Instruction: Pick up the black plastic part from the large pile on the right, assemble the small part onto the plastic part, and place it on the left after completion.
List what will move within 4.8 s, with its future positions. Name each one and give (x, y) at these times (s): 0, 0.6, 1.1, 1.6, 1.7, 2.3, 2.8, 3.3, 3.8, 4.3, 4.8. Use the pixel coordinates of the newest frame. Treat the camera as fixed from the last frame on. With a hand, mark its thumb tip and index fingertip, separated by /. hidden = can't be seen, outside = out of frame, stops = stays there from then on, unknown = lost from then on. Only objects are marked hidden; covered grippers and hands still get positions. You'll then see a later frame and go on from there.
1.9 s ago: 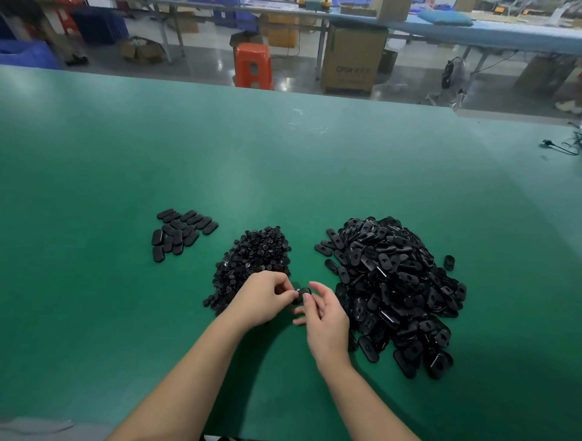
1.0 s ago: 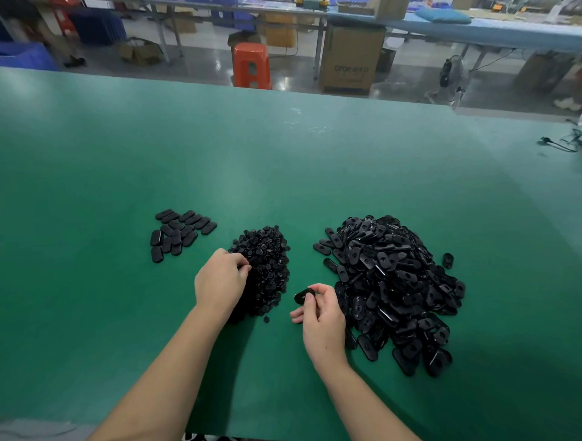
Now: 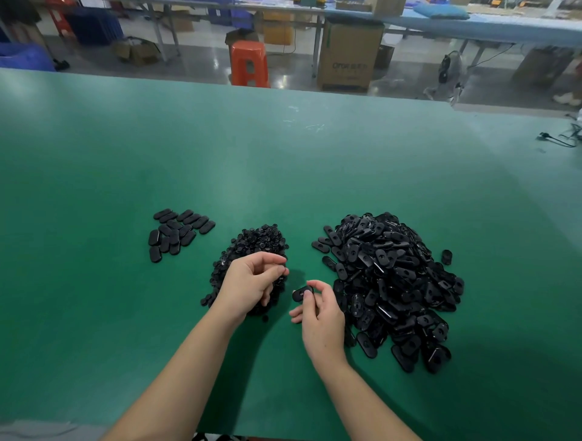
small round black insert: (286, 267) (293, 277) (302, 283) hidden hidden hidden hidden hidden hidden hidden hidden
left hand: (280, 268)/(282, 263) (290, 280)/(289, 276) (296, 283)/(299, 285) (303, 285)/(306, 287) (303, 285)/(305, 287) (305, 292)/(304, 281) (301, 291)/(305, 289) (299, 291)/(302, 293) (302, 294)/(304, 296) (301, 293)/(304, 294) (297, 291)/(303, 292)

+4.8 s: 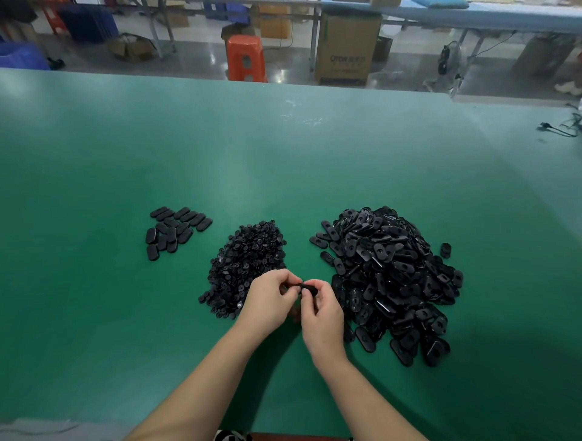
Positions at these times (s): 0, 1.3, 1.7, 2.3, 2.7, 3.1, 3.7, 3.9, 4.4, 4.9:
black oval plastic part: (307, 288) (187, 251) (191, 240) stops
black oval plastic part: (319, 242) (319, 242) (319, 242) (321, 242) (323, 245) (313, 244) (303, 277) (299, 280) stops
left hand: (294, 287)/(300, 288) (171, 263)/(183, 247) (183, 258)/(190, 246) (309, 242)/(319, 236) (313, 246)/(316, 243) (315, 240)/(314, 240) (292, 268)/(299, 271) (287, 272)/(294, 275) (260, 258)/(256, 254) (245, 262)/(244, 263)

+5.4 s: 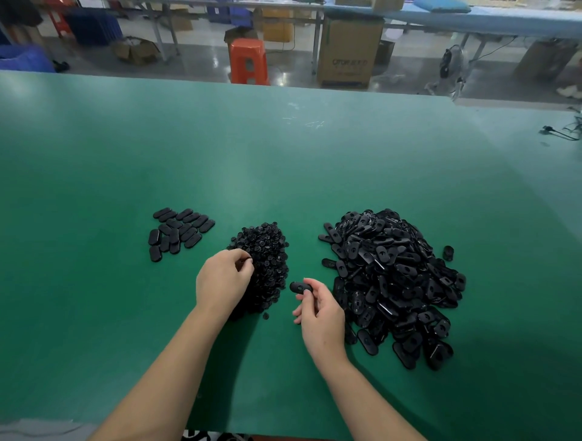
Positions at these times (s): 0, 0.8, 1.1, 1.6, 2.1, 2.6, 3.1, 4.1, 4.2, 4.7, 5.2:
black oval plastic part: (301, 287) (301, 287) (302, 288) (304, 288) (307, 286) (307, 285) (312, 286) stops
small round black insert: (250, 259) (290, 264) (290, 268) (294, 281) hidden hidden hidden hidden hidden hidden hidden
left hand: (246, 259)/(251, 260) (287, 269)/(293, 258) (290, 272)/(291, 266) (291, 282)/(293, 281) (298, 281)/(302, 283) (297, 280)/(302, 283) (299, 283)/(311, 277) (304, 283)/(308, 277) stops

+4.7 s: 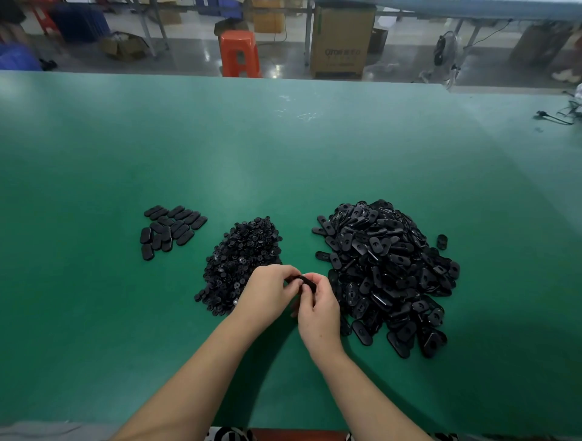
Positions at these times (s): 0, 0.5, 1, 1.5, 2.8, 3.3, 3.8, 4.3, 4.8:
left hand: (298, 276)/(302, 274) (300, 276)/(302, 273) (296, 282)/(296, 286) (294, 284)/(295, 290) (298, 286)/(295, 293) (294, 281)/(295, 290) (291, 280)/(293, 292) (302, 281)/(296, 285) (301, 283)/(299, 289)

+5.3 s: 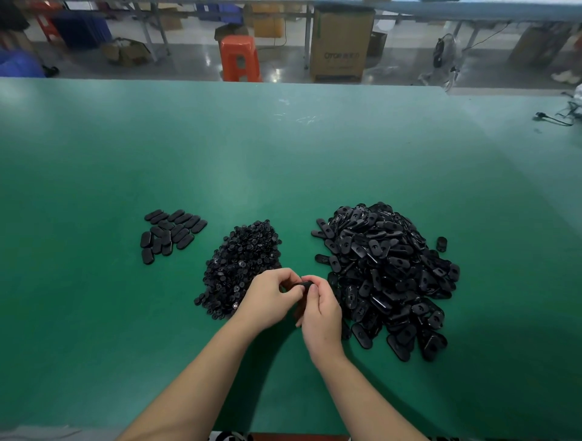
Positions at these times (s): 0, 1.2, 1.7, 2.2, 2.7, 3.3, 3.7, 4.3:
black oval plastic part: (305, 286) (180, 256) stops
black oval plastic part: (323, 259) (323, 259) (323, 259) (323, 259) (305, 257) (299, 280) (297, 281) (295, 289)
left hand: (301, 286)/(302, 292) (184, 261)/(181, 258) (274, 240)/(281, 235) (321, 263)/(327, 255) (304, 258)/(305, 259) (291, 271)/(291, 287) (257, 259)/(262, 255) (279, 282)/(282, 282)
right hand: (312, 286)/(299, 282) (303, 288)/(295, 282) (300, 292)/(293, 286) (305, 291)/(303, 284) (309, 286)/(305, 273) (303, 288)/(301, 277) (298, 289)/(297, 284) (300, 285)/(294, 284)

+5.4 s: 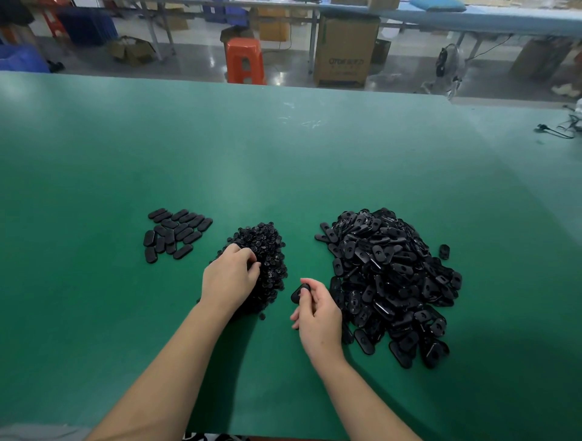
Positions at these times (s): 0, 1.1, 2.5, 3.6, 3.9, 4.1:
small round black insert: hidden (294, 273) (301, 283) hidden hidden hidden
left hand: (257, 259)/(253, 260) (290, 276)/(292, 275) (297, 283)/(300, 286) (301, 292)/(308, 287) stops
right hand: (305, 290)/(298, 281) (309, 289)/(307, 287) (306, 292)/(304, 284) stops

